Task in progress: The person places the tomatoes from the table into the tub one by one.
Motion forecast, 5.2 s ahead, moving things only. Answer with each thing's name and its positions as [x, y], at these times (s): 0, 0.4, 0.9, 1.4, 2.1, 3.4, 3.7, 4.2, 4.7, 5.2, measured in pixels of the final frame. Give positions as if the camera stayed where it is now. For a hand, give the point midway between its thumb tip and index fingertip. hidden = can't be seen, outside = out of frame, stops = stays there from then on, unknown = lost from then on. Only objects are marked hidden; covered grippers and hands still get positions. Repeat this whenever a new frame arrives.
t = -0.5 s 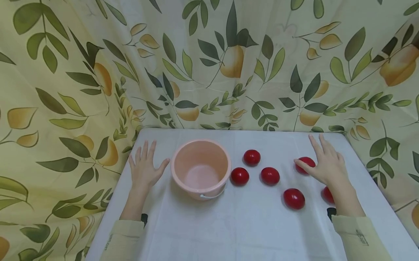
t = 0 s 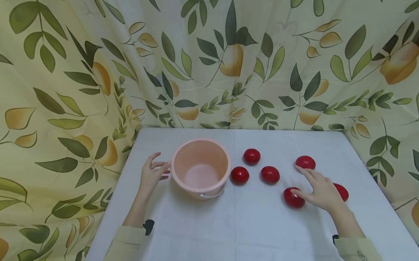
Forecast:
red tomato: [294, 197] [294, 197] [294, 197] [293, 196] [262, 162] [191, 165] [191, 166] [194, 168] [197, 169] [198, 168]
left hand: [173, 157] [177, 162] [181, 165] stops
right hand: [301, 178] [299, 195] [300, 199] [299, 197] [269, 164] [198, 166] [198, 168] [202, 167] stops

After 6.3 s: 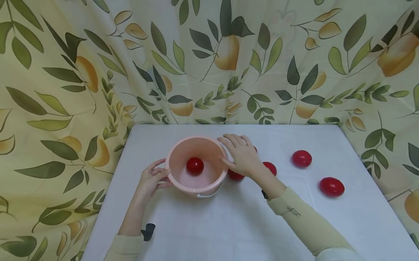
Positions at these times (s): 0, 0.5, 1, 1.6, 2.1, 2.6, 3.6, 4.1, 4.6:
red tomato: [332, 187] [332, 187] [332, 187] [331, 187] [331, 187] [315, 168] [227, 144] [194, 159] [183, 170]
right hand: [226, 148] [289, 149] [328, 170] [338, 187] [339, 189] [321, 170] [235, 145] [202, 159] [191, 170]

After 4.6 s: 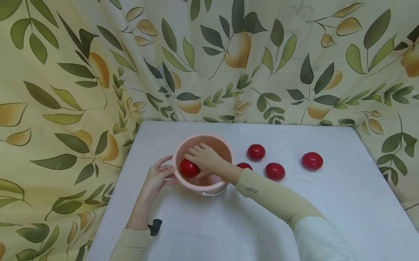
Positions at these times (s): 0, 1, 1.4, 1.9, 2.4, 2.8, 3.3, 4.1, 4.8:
red tomato: [312, 161] [312, 161] [312, 161] [312, 161] [312, 161] [312, 161] [312, 160] [300, 151] [251, 135]
right hand: [198, 168] [203, 173] [198, 170] [231, 137] [297, 136] [316, 156] [319, 162] [307, 151] [257, 136]

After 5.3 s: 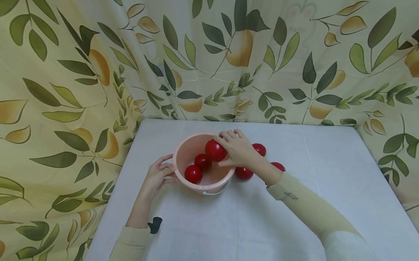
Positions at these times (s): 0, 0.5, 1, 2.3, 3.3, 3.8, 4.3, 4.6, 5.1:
red tomato: [216, 150] [205, 161] [208, 168] [216, 175] stops
red tomato: [278, 167] [278, 167] [278, 167] [278, 167] [278, 167] [276, 171] [275, 168] [269, 156] [234, 141]
right hand: [223, 151] [212, 163] [215, 169] [212, 163] [280, 161] [283, 171] [282, 168] [275, 157] [242, 143]

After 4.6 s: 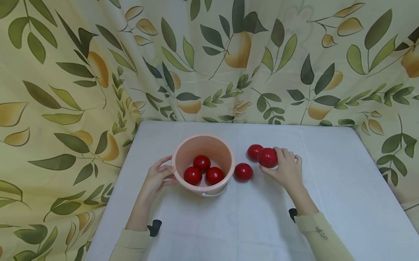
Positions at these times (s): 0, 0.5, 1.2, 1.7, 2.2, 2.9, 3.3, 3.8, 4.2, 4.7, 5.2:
red tomato: [268, 157] [233, 142] [205, 158] [208, 162] [210, 162] stops
red tomato: [254, 152] [254, 152] [254, 152] [254, 152] [254, 152] [254, 152] [254, 152] [255, 152] [254, 150] [243, 132] [206, 146]
right hand: [274, 158] [240, 144] [213, 158] [216, 163] [217, 162] [247, 131] [260, 148] [263, 152] [261, 150] [249, 134] [213, 146]

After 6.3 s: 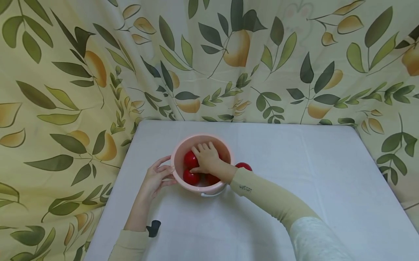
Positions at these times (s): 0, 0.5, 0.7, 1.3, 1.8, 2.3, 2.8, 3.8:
red tomato: [244, 167] [244, 167] [244, 167] [244, 167] [241, 171] [244, 168] [240, 145] [202, 171]
right hand: [199, 160] [200, 152] [213, 144] [247, 163] [250, 173] [252, 169] [250, 147] [210, 171]

